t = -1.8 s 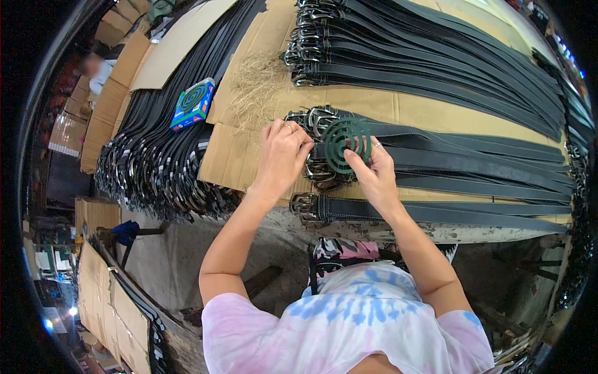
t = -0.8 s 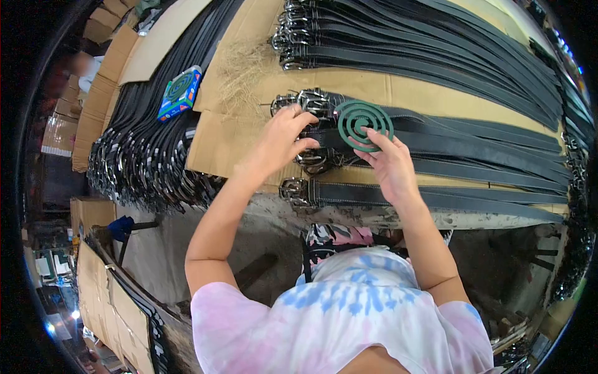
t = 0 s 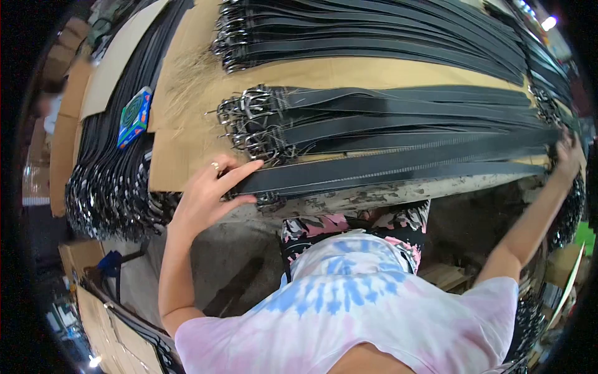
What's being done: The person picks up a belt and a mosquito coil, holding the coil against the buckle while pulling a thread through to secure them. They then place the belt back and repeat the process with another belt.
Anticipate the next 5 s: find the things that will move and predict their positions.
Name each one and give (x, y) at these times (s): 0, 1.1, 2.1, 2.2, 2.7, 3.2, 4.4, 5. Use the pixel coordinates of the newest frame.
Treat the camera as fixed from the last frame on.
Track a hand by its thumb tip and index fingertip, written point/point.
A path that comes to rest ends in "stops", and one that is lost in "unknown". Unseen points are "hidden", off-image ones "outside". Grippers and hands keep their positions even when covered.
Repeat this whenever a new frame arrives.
green mosquito coil: (566, 131) (514, 172) (490, 173) (490, 174) (489, 174) (473, 178) hidden (491, 42)
black belt with metal buckle: (411, 161) (463, 167) hidden hidden hidden hidden hidden hidden
small bunch of black belts: (416, 174) (456, 171) (420, 173) (422, 173) (427, 175) (413, 173) (409, 47) (384, 61)
left hand: (248, 202)/(255, 159) (291, 207)/(295, 174) (290, 203)/(291, 175) (293, 205)/(291, 176) (303, 214)/(297, 179) (332, 235)/(328, 193) (276, 13)/outside (271, 44)/(268, 28)
right hand: (573, 132)/(570, 127) (513, 176)/(513, 175) (491, 188)/(486, 176) (492, 188)/(486, 175) (491, 189)/(486, 177) (469, 195)/(463, 180) unknown

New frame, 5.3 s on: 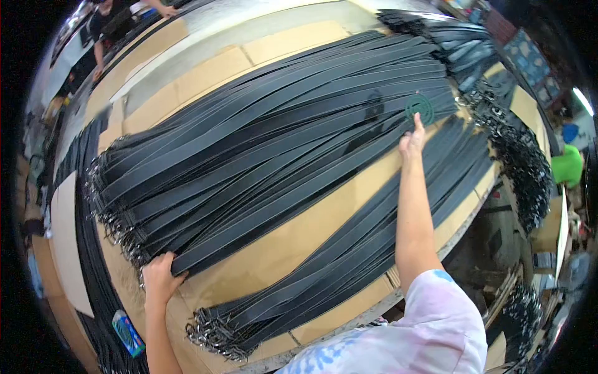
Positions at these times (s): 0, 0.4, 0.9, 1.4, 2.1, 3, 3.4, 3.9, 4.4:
green mosquito coil: (419, 109) (447, 112) hidden hidden (420, 88) (457, 149) (464, 264) (459, 242) (453, 257)
small bunch of black belts: (304, 194) (317, 188) (291, 198) (289, 200) (274, 209) (280, 207) stops
left hand: (184, 276)/(172, 259) (185, 280)/(167, 257) (186, 268)/(167, 247) (184, 269)/(166, 253) (170, 267)/(158, 252) (177, 280)/(139, 259) (276, 364)/(253, 346) (287, 362)/(279, 351) (246, 362)/(233, 362)
right hand: (416, 112)/(415, 110) (448, 112)/(443, 109) (441, 87)/(436, 83) (437, 103)/(435, 99) (420, 93)/(419, 94) (466, 166)/(457, 156) (472, 262)/(463, 262) (459, 246)/(453, 240) (458, 259)/(451, 256)

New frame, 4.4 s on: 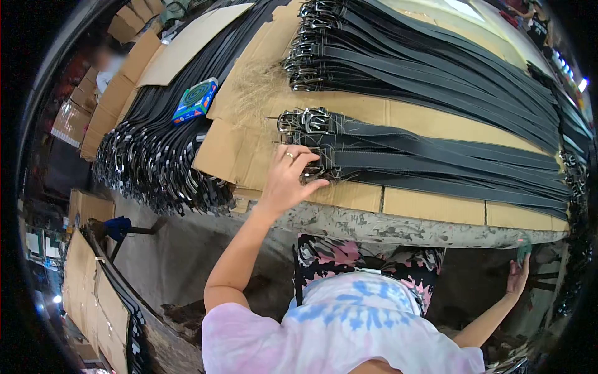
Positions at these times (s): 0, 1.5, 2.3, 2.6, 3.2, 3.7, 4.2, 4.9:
green mosquito coil: (523, 251) (342, 172) (364, 158) (363, 159) (355, 158) stops
left hand: (320, 175)/(315, 153) (316, 171)/(314, 164) (313, 143)/(318, 136) (322, 146)/(320, 141) (325, 152)/(323, 147) stops
right hand: (528, 253)/(521, 251) (342, 185)/(343, 170) (364, 167)/(363, 158) (363, 166)/(362, 159) (358, 165)/(357, 159) stops

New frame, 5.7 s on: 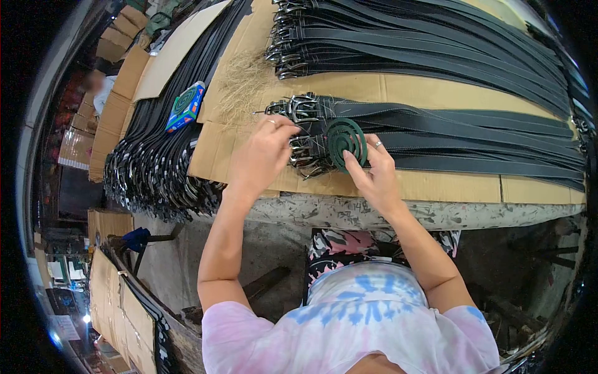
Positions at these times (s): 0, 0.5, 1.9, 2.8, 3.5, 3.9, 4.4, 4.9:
green mosquito coil: (346, 144) (359, 158) (352, 160) (327, 152) (355, 143) (365, 141) (352, 131) (348, 129)
left hand: (286, 142)/(292, 132) (317, 155)/(321, 148) (308, 145)/(309, 141) (302, 143)/(301, 139) (301, 160)/(294, 154) (303, 161)/(299, 156) (302, 130)/(302, 130) (311, 131)/(306, 129)
right hand: (349, 155)/(349, 148) (359, 168)/(358, 158) (350, 170)/(350, 158) (327, 163)/(327, 154) (367, 143)/(352, 140) (377, 142)/(354, 142) (357, 137)/(353, 129) (350, 136)/(347, 133)

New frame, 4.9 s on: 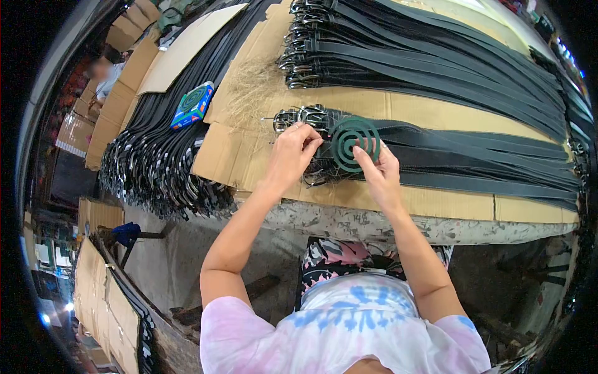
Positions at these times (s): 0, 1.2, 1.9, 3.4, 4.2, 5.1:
green mosquito coil: (355, 143) (358, 144) (357, 148) (345, 161) (358, 160) (392, 151)
left hand: (319, 142)/(315, 139) (328, 150)/(323, 145) (326, 146)/(321, 146) (312, 150)/(309, 153) (325, 161)/(320, 158) (331, 174)/(316, 153)
right hand: (357, 150)/(354, 146) (361, 149)/(358, 148) (359, 153)/(358, 147) (347, 168)/(347, 159) (361, 168)/(359, 154) (404, 154)/(394, 144)

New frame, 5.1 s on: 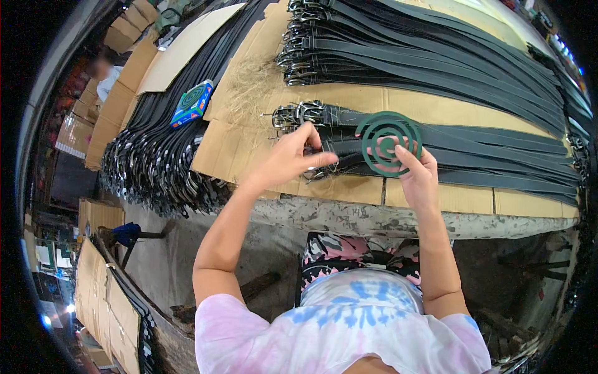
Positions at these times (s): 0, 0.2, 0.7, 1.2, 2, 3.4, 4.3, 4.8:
green mosquito coil: (390, 143) (379, 145) (365, 162) (360, 182) (360, 181) (525, 243) (447, 127) (350, 127)
left hand: (329, 167)/(314, 146) (327, 186)/(322, 156) (338, 187)/(334, 182) (327, 180)/(323, 182) (318, 177)/(318, 180) (272, 134)/(273, 124) (324, 134)/(333, 129) (322, 120)/(321, 117)
right hand: (401, 146)/(391, 136) (388, 151)/(379, 142) (372, 167)/(367, 166) (366, 189)/(361, 177) (365, 188)/(361, 176) (537, 242)/(530, 244) (452, 137)/(443, 138) (350, 135)/(350, 127)

